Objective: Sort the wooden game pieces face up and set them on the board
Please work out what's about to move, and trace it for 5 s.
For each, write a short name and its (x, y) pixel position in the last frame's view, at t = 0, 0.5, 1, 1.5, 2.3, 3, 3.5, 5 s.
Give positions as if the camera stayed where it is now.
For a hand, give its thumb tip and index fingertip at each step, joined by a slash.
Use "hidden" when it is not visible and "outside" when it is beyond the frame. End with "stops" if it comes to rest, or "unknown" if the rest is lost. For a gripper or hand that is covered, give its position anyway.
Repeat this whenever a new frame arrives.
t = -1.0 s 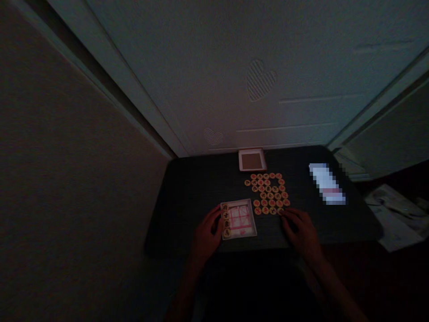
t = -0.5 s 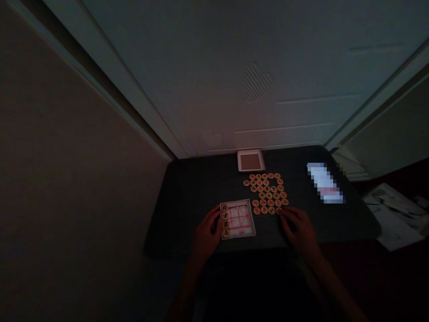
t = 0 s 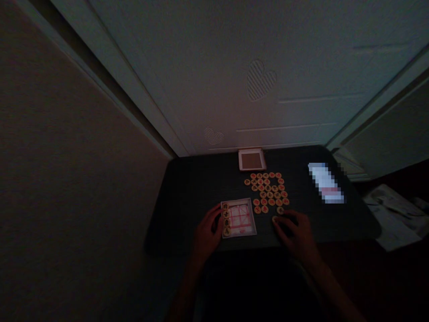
round wooden chess piece: (275, 219) (272, 224) (264, 213) (251, 210) (231, 209) stops
right hand: (278, 226)/(276, 219) (274, 231)/(272, 226) (262, 217)/(261, 209) (249, 214)/(249, 208) (232, 212)/(229, 212) (236, 213)/(233, 211) stops

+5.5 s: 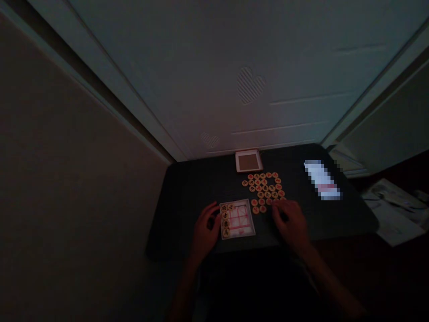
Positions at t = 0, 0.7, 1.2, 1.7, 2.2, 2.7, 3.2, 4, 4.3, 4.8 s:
round wooden chess piece: (252, 182) (249, 181) (249, 182) (246, 182) (243, 181) (235, 193) (231, 207) (231, 211) stops
left hand: (220, 215)/(220, 208) (241, 186)/(256, 182) (239, 190)/(253, 186) (246, 189)/(249, 184) (246, 185)/(247, 183) (240, 197)/(240, 192) (236, 211)/(236, 209) (233, 217)/(234, 217) stops
right hand: (275, 210)/(271, 206) (301, 204)/(297, 200) stops

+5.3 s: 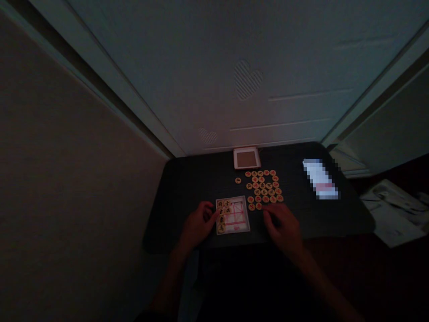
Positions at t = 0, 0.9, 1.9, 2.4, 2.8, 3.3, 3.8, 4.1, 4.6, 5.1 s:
left hand: (218, 212)/(213, 208) (222, 218)/(219, 202) (222, 212)/(218, 202) (220, 208)/(216, 200) (220, 204)/(221, 199) (222, 210)/(219, 199) (221, 208)/(219, 199) (222, 205)/(220, 201) (224, 204)/(219, 201) (219, 203)/(220, 200)
right hand: (267, 215)/(261, 209) (233, 222)/(226, 218) (237, 222)/(228, 219) (236, 218)/(230, 211) (231, 215)/(226, 209) (234, 219)/(229, 212) (233, 220)/(228, 213) (234, 219)/(227, 209) (234, 219)/(227, 210) (233, 220)/(229, 215)

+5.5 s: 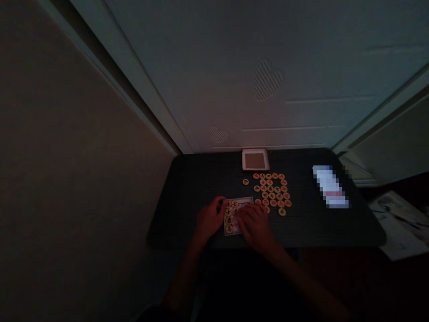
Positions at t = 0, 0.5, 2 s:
left hand: (226, 203)/(225, 200) (232, 214)/(225, 199) (223, 208)/(222, 198)
right hand: (240, 220)/(235, 216) (241, 221)/(236, 217) (257, 227)/(252, 224)

